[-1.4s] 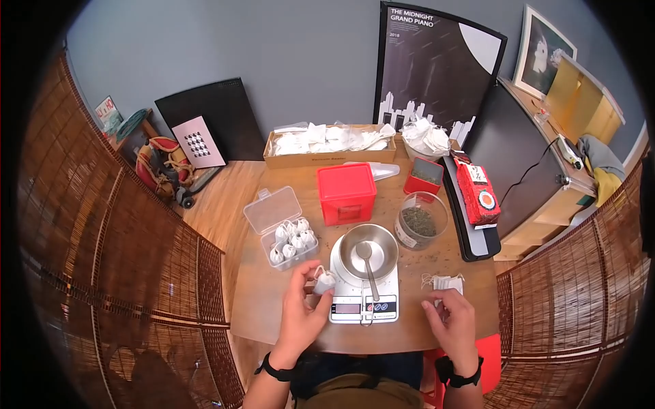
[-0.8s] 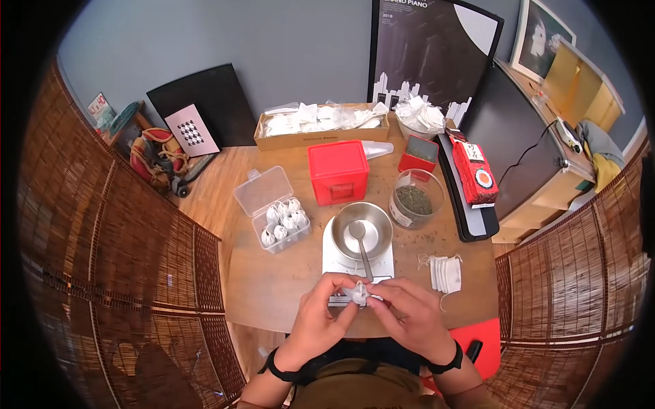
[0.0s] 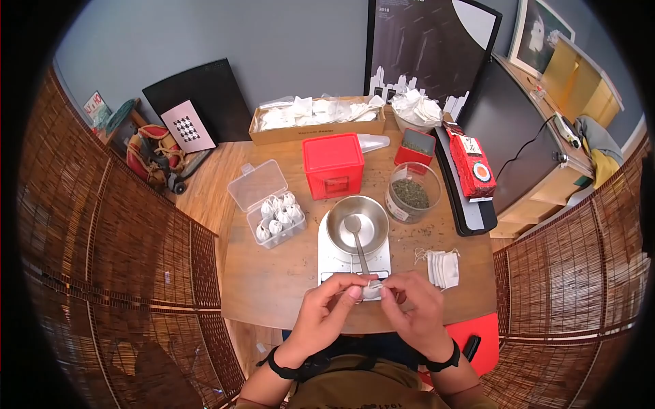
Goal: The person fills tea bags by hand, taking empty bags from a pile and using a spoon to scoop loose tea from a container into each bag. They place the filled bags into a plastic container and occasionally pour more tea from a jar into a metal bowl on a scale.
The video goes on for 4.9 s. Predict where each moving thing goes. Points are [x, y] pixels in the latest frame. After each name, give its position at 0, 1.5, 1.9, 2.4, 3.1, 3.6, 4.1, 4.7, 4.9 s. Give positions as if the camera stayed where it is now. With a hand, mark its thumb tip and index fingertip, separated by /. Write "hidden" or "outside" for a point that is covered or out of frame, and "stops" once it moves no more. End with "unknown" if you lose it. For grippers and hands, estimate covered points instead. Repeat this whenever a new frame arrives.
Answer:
left hand: [360, 294]/[368, 283] [365, 295]/[370, 288] [361, 292]/[365, 286] [360, 290]/[367, 283] [376, 306]/[378, 287] [371, 308]/[363, 302] [369, 307]/[367, 299] [374, 304]/[375, 298] [374, 304]/[376, 297]

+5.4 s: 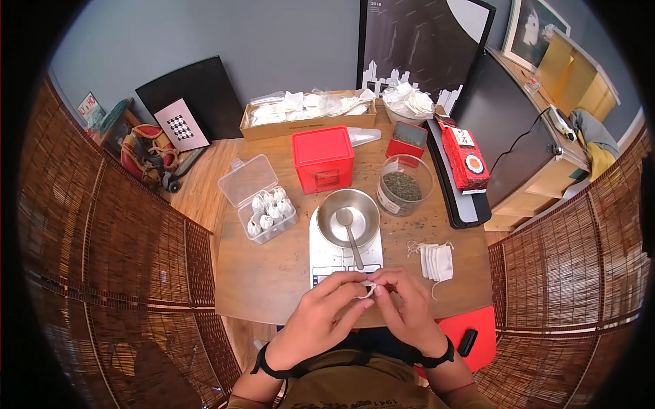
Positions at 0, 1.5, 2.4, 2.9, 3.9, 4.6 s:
white drawstring tea bag: [367, 289] [369, 290] [368, 285] [399, 249] [413, 169] [415, 168]
left hand: [370, 303]/[366, 294] [368, 304]/[370, 287] [355, 289]/[359, 276] [345, 285]/[345, 256] [312, 267]/[299, 250] [315, 267]/[304, 251]
right hand: [377, 290]/[378, 281] [377, 291]/[379, 283] [375, 295]/[370, 277] [409, 258]/[410, 247] [421, 172]/[421, 158] [423, 169]/[419, 156]

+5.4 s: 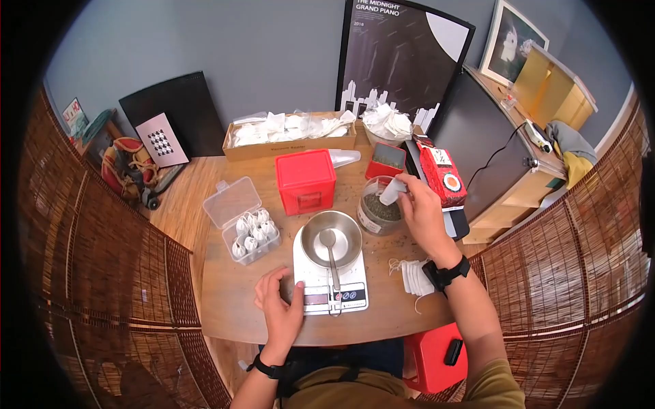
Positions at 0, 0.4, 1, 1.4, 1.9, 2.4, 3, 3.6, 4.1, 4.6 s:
white drawstring tea bag: [392, 191] [389, 198] [394, 190] [392, 198] [396, 195] [395, 203] [424, 278] [423, 272] [422, 278] [425, 277]
white drawstring tea bag: [238, 249] [238, 249] [238, 249] [238, 249] [238, 249] [238, 249] [238, 249] [238, 249] [233, 243] [362, 313]
left hand: [301, 287]/[289, 274] [300, 287]/[289, 273] [301, 288]/[292, 275] [301, 288]/[291, 275] [301, 287]/[292, 275] [301, 288]/[291, 275] [296, 286]/[287, 273] [241, 255]/[229, 243] [231, 244]/[230, 241] [350, 317]/[352, 309]
right hand: [404, 193]/[402, 178] [404, 198]/[401, 186] [402, 194]/[405, 190] [404, 193]/[406, 190] [407, 199]/[407, 194] [409, 205]/[410, 199] [431, 293]/[431, 289] [427, 290]/[429, 287] [423, 296]/[433, 284] [379, 331]/[385, 319]

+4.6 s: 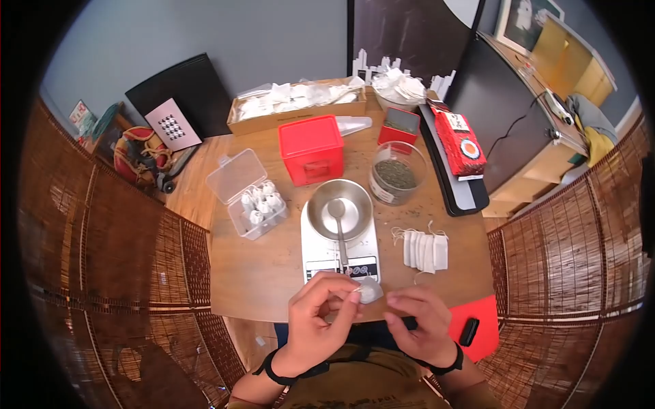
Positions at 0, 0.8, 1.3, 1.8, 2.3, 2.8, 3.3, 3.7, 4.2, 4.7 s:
white drawstring tea bag: [368, 291] [370, 281] [369, 277] [365, 282] [364, 280] [365, 282] [365, 277] [371, 277] [364, 272] [423, 167]
left hand: [355, 295]/[357, 287] [367, 286]/[370, 280] [359, 280]/[363, 275] [357, 282]/[361, 276] [358, 286]/[361, 283] [356, 284]/[358, 278] [356, 280]/[355, 276] [358, 282]/[360, 268] [363, 280]/[359, 258] [307, 257]/[301, 241]
right hand: [387, 312]/[393, 299] [378, 285]/[382, 277] [380, 278]/[386, 270] [376, 284]/[382, 274] [373, 285]/[379, 276] [374, 287]/[378, 277] [375, 286]/[379, 280] [380, 282]/[384, 275] [373, 285]/[380, 263] [431, 179]/[437, 163]

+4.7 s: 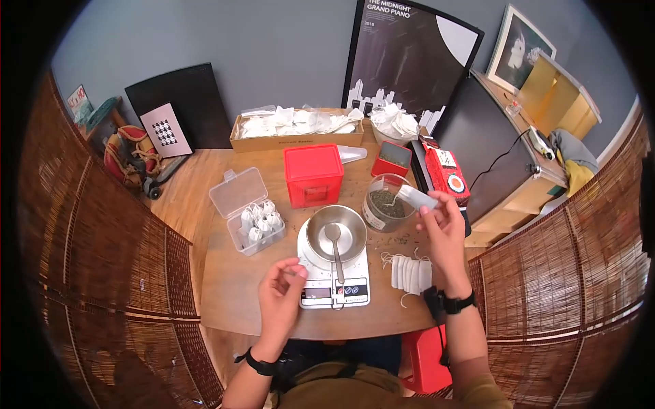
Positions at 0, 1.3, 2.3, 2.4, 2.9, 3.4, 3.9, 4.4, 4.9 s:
white drawstring tea bag: [416, 198] [393, 192] [405, 186] [399, 195] [409, 188] [445, 237] [417, 280] stops
white drawstring tea bag: [255, 234] [255, 234] [255, 234] [255, 234] [255, 232] [244, 229] [281, 240] [282, 255] [291, 258]
left hand: [307, 274]/[300, 259] [298, 273]/[291, 265] [273, 255]/[263, 251] [267, 251]/[256, 242] [271, 252]/[261, 238] [258, 250]/[245, 229] [289, 264]/[277, 242] [292, 276]/[282, 254] [295, 275]/[289, 255]
right hand: [422, 209]/[428, 195] [405, 191]/[406, 184] [422, 188]/[424, 181] [420, 193]/[421, 187] [424, 196]/[425, 190] [459, 251]/[463, 246] [424, 297]/[421, 282] [397, 231]/[406, 217] [406, 231]/[416, 211]

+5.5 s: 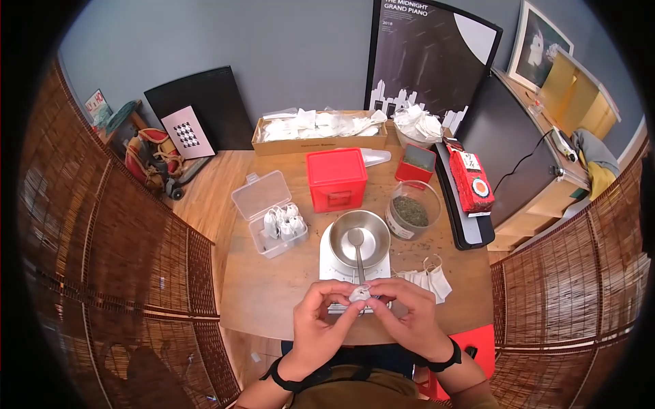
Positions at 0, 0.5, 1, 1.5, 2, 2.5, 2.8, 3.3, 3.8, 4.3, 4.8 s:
white drawstring tea bag: [359, 297] [380, 305] [381, 299] [387, 298] [395, 287] [430, 202] [426, 196] [422, 192] [421, 194] [424, 196] [427, 200]
left hand: [360, 306]/[353, 290] [368, 301]/[372, 295] [373, 304]/[373, 296] [382, 311]/[378, 290] [381, 312]/[376, 281] [313, 278]/[302, 264] [317, 279]/[307, 266] [319, 279]/[310, 266] [319, 280]/[310, 266] [308, 272]/[297, 260] [304, 254]/[293, 235]
right hand: [372, 303]/[373, 291] [390, 299]/[390, 292] [388, 305]/[392, 296] [397, 302]/[398, 293] [392, 308]/[403, 284] [437, 206]/[444, 193] [436, 196]/[441, 190] [435, 191]/[437, 184] [433, 194]/[434, 188] [436, 195]/[437, 187] [439, 202]/[438, 196]

